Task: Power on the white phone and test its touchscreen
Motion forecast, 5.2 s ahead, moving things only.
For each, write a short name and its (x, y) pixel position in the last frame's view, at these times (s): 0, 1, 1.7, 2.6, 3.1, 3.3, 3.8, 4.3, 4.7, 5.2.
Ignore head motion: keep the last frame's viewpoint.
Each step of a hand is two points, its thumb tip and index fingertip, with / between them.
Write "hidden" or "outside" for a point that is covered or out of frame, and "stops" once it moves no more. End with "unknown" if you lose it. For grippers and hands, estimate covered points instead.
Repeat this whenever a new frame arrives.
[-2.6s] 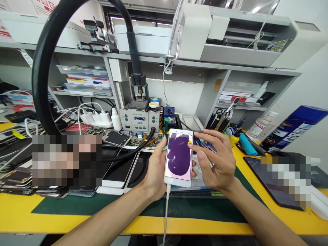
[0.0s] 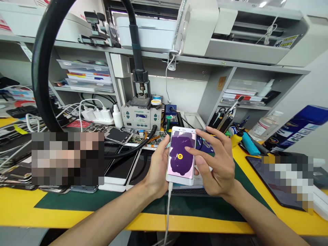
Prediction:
right hand: (201, 158)/(189, 151) (190, 186)/(176, 179) (195, 166)/(183, 159) (199, 175)/(185, 171) (203, 178)/(189, 176) (204, 174)/(190, 172) (202, 167)/(190, 165) (200, 164)/(188, 160) (199, 167)/(185, 159) (196, 173)/(182, 161)

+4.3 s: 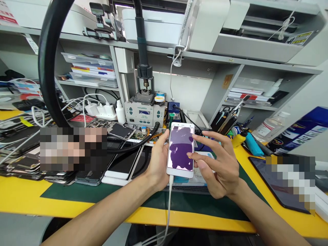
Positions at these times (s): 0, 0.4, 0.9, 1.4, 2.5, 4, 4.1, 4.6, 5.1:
white smartphone: (181, 150) (182, 150) (182, 150) (183, 150) (182, 149) (187, 155) (187, 154) (183, 149) (181, 147)
left hand: (169, 131)/(189, 140) (170, 131)/(189, 139) (170, 132)/(190, 138) (172, 132)/(193, 136) (170, 131)/(194, 140) (176, 135)/(200, 144) (176, 134)/(199, 144) (171, 130)/(195, 139) (168, 129)/(192, 136)
right hand: (203, 162)/(191, 157) (203, 165)/(189, 156) (199, 170)/(185, 158) (187, 183)/(173, 166) (194, 172)/(182, 161) (208, 149)/(201, 132) (209, 149)/(203, 132) (216, 150)/(207, 137) (216, 161)/(205, 156)

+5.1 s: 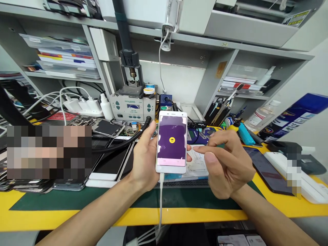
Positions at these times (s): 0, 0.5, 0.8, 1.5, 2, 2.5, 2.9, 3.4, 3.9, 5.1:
white smartphone: (172, 142) (175, 144) (175, 144) (177, 144) (176, 145) (176, 145) (176, 146) stops
left hand: (157, 124)/(184, 129) (159, 123)/(190, 135) (161, 126)/(187, 128) (165, 125)/(190, 130) (161, 127)/(189, 129) (161, 128)/(189, 131) (162, 128)/(190, 131) (165, 128)/(189, 135) (166, 128)/(190, 132) (167, 129)/(180, 127)
right hand: (209, 155)/(197, 151) (195, 149)/(183, 137) (190, 157)/(180, 146) (189, 155)/(180, 151) (188, 152)/(179, 148) (188, 152)/(181, 153) (189, 149)/(181, 150) (204, 144)/(197, 124) (199, 146)/(192, 125) (201, 153)/(194, 132)

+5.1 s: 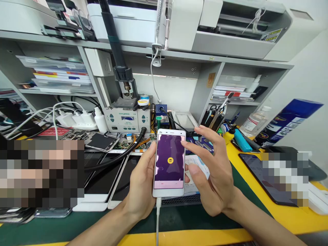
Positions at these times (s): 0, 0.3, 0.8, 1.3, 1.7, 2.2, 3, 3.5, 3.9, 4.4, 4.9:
right hand: (195, 168)/(186, 146) (195, 166)/(187, 146) (195, 168)/(185, 149) (194, 170)/(182, 148) (196, 165)/(186, 145) (195, 166)/(185, 145) (190, 171)/(179, 151) (190, 169)/(180, 147) (191, 169)/(181, 149) (191, 170)/(181, 149) (190, 171)/(178, 150)

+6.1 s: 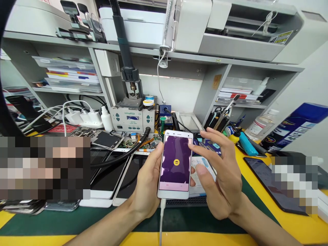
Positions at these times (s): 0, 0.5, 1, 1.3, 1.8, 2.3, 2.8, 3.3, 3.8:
right hand: (202, 167)/(192, 149) (205, 171)/(190, 155) (196, 175)/(182, 155) (207, 172)/(194, 154) (206, 171)/(192, 156) (207, 168)/(191, 151) (211, 167)/(197, 147) stops

